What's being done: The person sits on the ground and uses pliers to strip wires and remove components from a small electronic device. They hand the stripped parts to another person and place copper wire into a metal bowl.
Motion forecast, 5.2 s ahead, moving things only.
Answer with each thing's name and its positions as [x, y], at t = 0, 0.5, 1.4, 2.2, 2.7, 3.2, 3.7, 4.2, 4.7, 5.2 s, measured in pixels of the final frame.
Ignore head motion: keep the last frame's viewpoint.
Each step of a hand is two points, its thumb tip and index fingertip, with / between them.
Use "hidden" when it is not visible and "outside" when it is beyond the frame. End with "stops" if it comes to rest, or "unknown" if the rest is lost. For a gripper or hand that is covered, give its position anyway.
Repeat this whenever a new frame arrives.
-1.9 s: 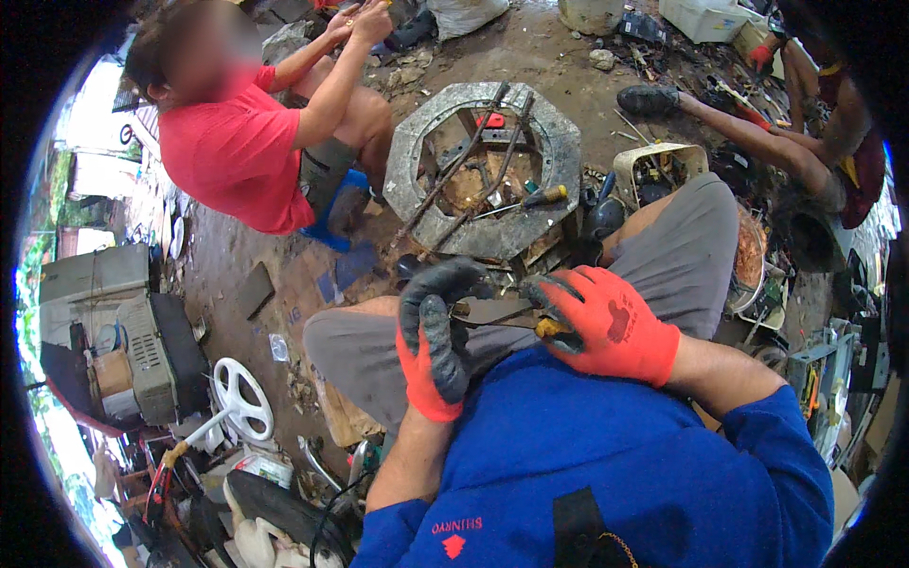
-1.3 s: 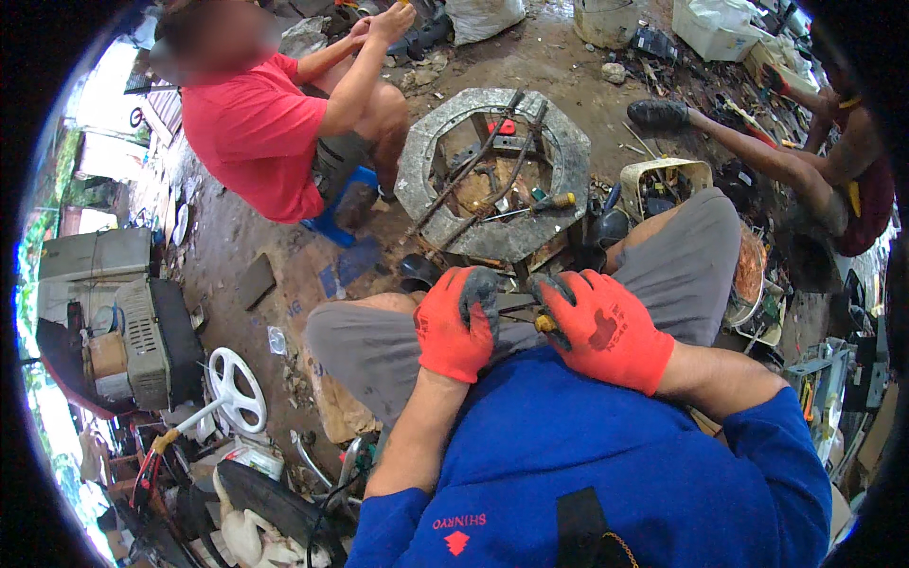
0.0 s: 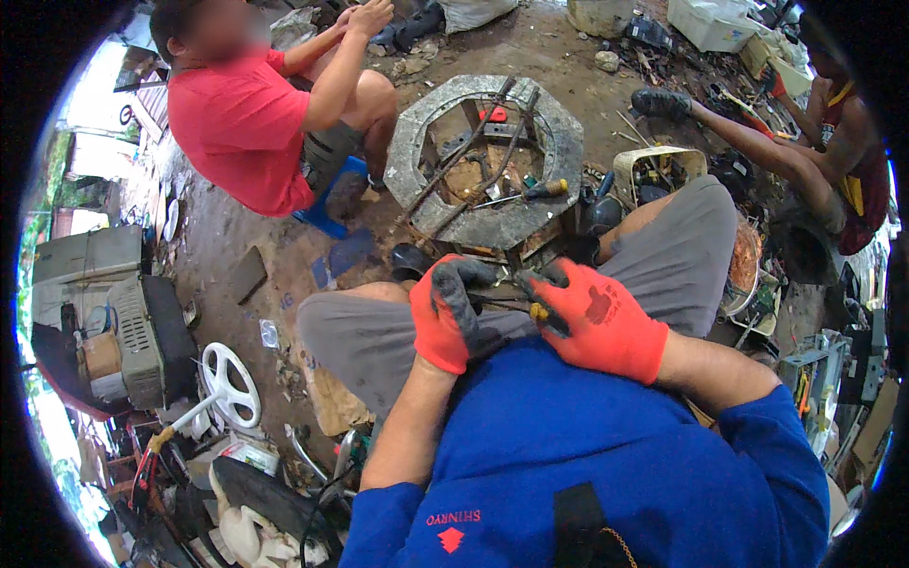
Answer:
yellow-handled pliers: [528, 304] [533, 297] [539, 282] [567, 148] [556, 152] [578, 159] stops
small narrow green circuit board: [472, 301] [469, 303] [458, 305] [440, 302] [437, 298] [449, 285] hidden hidden hidden [445, 255]
left hand: [443, 275]/[479, 274] [425, 253]/[490, 270] [456, 274]/[469, 241] [432, 273]/[441, 234] [432, 269]/[442, 231] [445, 254]/[463, 226] [437, 240]/[448, 218] [432, 237]/[449, 217] [430, 236]/[443, 217] [425, 221]/[440, 201]
right hand: [548, 328]/[532, 277] [564, 325]/[542, 278] [560, 308]/[544, 265] [571, 164]/[569, 139] [555, 174]/[549, 142] [498, 280]/[470, 268] [448, 161]/[437, 168] [402, 127]/[401, 133] [388, 93]/[391, 93] [489, 224]/[461, 231]

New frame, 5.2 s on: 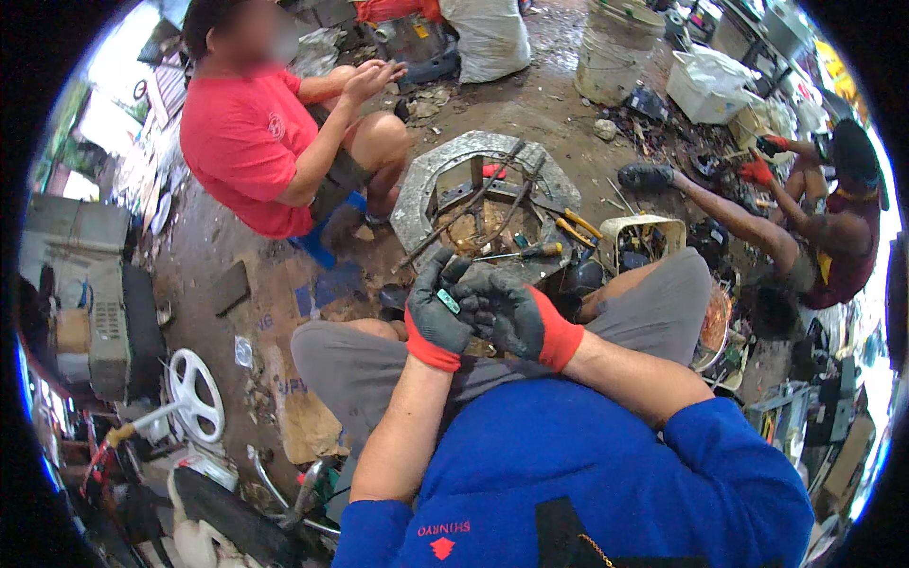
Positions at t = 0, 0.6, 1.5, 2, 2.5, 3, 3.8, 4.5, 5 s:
small narrow green circuit board: [447, 301] [506, 284] [637, 197] hidden hidden hidden hidden hidden hidden
metal bowl of copper wire: [717, 318] [717, 318] [717, 318] [717, 318] [717, 318] [717, 318] [717, 318] [717, 318] [694, 318]
left hand: [432, 267]/[449, 249] [456, 260]/[484, 234] [445, 265]/[470, 248] [448, 237]/[476, 227] [426, 267]/[438, 257] [504, 226]/[503, 219] [454, 118]/[452, 126] [444, 86]/[440, 94] [459, 90]/[455, 98]
right hand: [493, 277]/[467, 280] [516, 262]/[498, 256] [654, 182]/[642, 168] outside [689, 189]/[682, 185] [689, 291]/[690, 297] [706, 284]/[709, 286] [702, 383]/[705, 386] [699, 368]/[689, 373]

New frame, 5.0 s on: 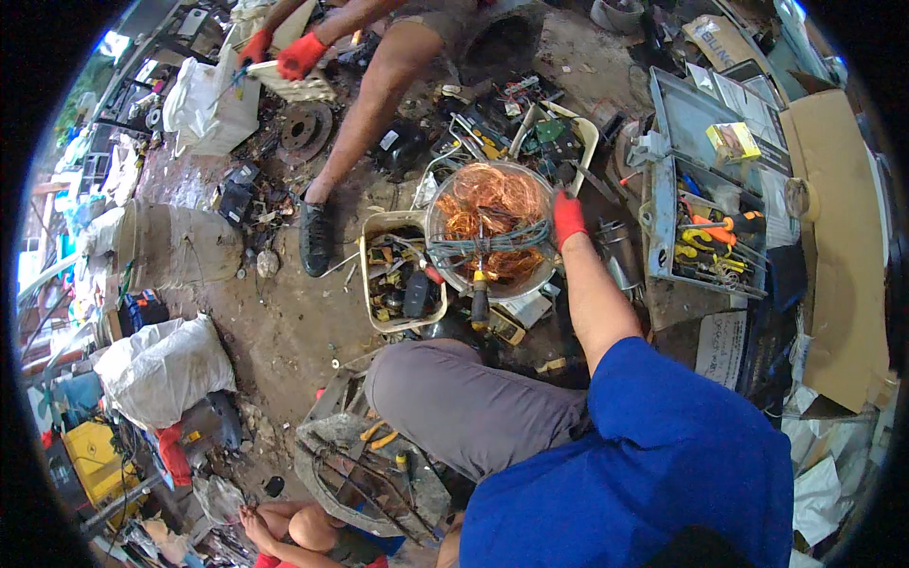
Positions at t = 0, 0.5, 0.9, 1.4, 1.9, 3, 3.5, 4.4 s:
metal bowl of copper wire: [491, 227] [497, 240] [494, 240] [506, 224] [506, 204] [488, 257] stops
left hand: [269, 510]/[273, 502] [274, 512]/[277, 505] [281, 514]/[284, 506] outside outside [440, 461]/[394, 461] [438, 465]/[395, 466] [441, 454]/[395, 456]
right hand: [557, 188]/[560, 196] [559, 250]/[575, 255] [548, 252]/[569, 252] [550, 267]/[556, 264] [559, 240]/[563, 231] [504, 313]/[509, 299] [474, 321]/[476, 293] [479, 322]/[483, 299]

